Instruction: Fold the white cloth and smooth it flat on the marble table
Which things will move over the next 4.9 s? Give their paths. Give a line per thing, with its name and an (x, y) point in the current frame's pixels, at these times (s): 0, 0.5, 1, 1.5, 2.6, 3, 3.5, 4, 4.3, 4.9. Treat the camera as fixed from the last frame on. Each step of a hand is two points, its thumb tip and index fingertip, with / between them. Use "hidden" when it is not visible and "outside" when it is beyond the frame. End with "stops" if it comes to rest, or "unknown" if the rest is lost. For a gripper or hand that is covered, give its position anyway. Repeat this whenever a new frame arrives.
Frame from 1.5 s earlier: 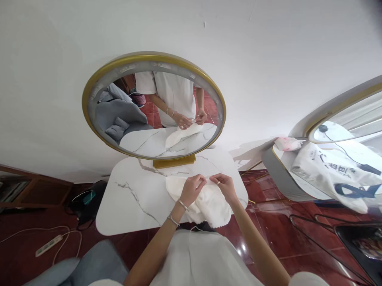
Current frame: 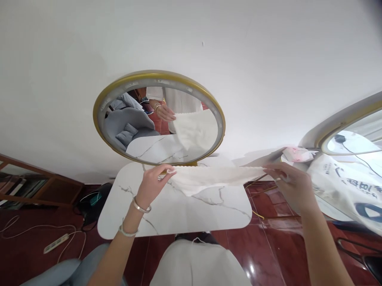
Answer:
white cloth with scalloped edge: (214, 176) (217, 185) (214, 199) (217, 191) (214, 183) (219, 188) (219, 183) (221, 192) (223, 203) (186, 205)
left hand: (177, 173)/(173, 171) (170, 175)/(169, 175) (181, 168)/(180, 167) (201, 184)/(202, 178) (208, 159)/(204, 160) (215, 172)/(213, 163) (219, 165)/(218, 158) (234, 179)/(233, 169) (222, 202)/(224, 190) (169, 193)/(165, 189)
right hand: (269, 171)/(267, 170) (266, 173)/(265, 172) (258, 166)/(258, 167) (230, 186)/(228, 181) (213, 165)/(212, 158) (226, 179)/(225, 170) (224, 171)/(222, 163) (235, 190)/(236, 179) (235, 209)/(239, 196) (200, 193)/(201, 183)

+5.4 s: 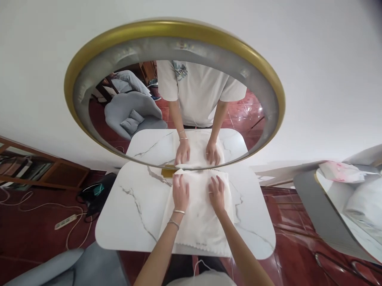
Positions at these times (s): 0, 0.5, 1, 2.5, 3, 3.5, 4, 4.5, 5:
white cloth with scalloped edge: (198, 208) (177, 210) (153, 204) (137, 210) (137, 224) (148, 221) (162, 222) (179, 225) (200, 215)
left hand: (186, 184)/(182, 177) (172, 187)/(174, 177) (150, 176)/(148, 168) (129, 191)/(126, 182) (130, 227)/(128, 212) (142, 218)/(142, 205) (156, 217)/(154, 204) (171, 225)/(170, 211) (192, 208)/(191, 195)
right hand: (213, 188)/(213, 178) (183, 189)/(185, 176) (155, 179)/(159, 169) (132, 203)/(133, 187) (129, 234)/(126, 210) (142, 227)/(140, 205) (160, 229)/(154, 208) (178, 234)/(171, 218) (199, 214)/(194, 200)

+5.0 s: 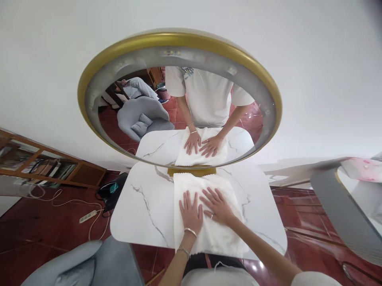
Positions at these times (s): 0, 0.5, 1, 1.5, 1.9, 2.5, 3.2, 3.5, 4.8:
white cloth with scalloped edge: (206, 212) (221, 215) (227, 188) (243, 187) (246, 216) (242, 223) (239, 214) (237, 223) (254, 137)
left hand: (198, 206)/(196, 193) (212, 211)/(217, 199) (222, 175)/(220, 166) (243, 175)/(243, 165) (245, 215)/(249, 204) (245, 245)/(246, 221) (239, 224)/(235, 204) (217, 185)/(207, 178) (261, 122)/(280, 113)
right hand: (205, 211)/(199, 198) (219, 214)/(215, 198) (224, 176)/(221, 165) (248, 178)/(245, 167) (253, 218)/(253, 204) (241, 230)/(242, 211) (240, 214)/(239, 198) (242, 226)/(240, 210) (281, 140)/(286, 137)

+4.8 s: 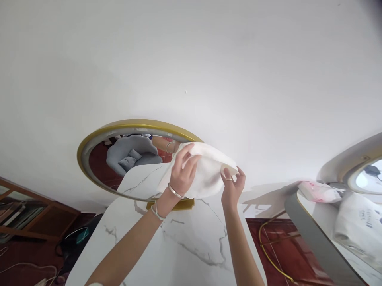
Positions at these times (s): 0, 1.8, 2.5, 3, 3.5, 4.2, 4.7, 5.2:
white cloth with scalloped edge: (204, 169) (186, 181) (181, 150) (184, 193) (174, 179) (151, 159) (171, 202) (149, 159)
left hand: (197, 160)/(204, 155) (175, 179)/(180, 182) (158, 125)/(169, 127) (171, 191)/(175, 194) (143, 173)/(146, 173) (119, 157)/(124, 155) (149, 205)/(152, 207) (105, 152)/(111, 153)

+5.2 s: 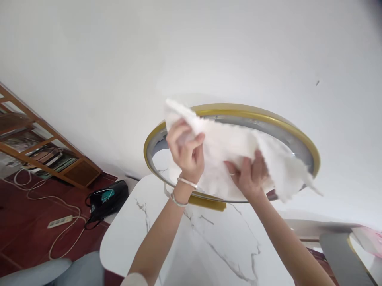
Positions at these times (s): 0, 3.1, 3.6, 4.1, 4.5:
white cloth with scalloped edge: (230, 157) (183, 193) (225, 204) (180, 176) (189, 136)
left hand: (195, 137)/(201, 140) (166, 192)/(162, 191) (203, 209)/(199, 200) (153, 177)/(149, 182) (154, 130)/(147, 136)

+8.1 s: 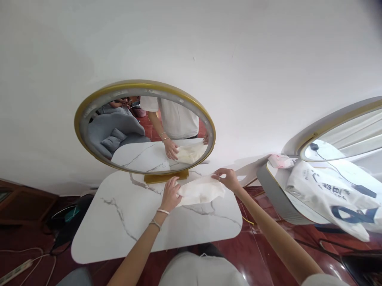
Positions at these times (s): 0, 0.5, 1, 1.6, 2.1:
white cloth with scalloped edge: (200, 191) (208, 194) (214, 194) (213, 195) (214, 174)
left hand: (179, 193)/(181, 191) (179, 197)/(177, 198) (201, 193)/(200, 186) (184, 194)/(178, 200) (174, 174)/(171, 176)
right hand: (212, 176)/(213, 177) (234, 179)/(234, 178) (233, 185)/(233, 184) (243, 181)/(244, 180) (259, 164)/(254, 163)

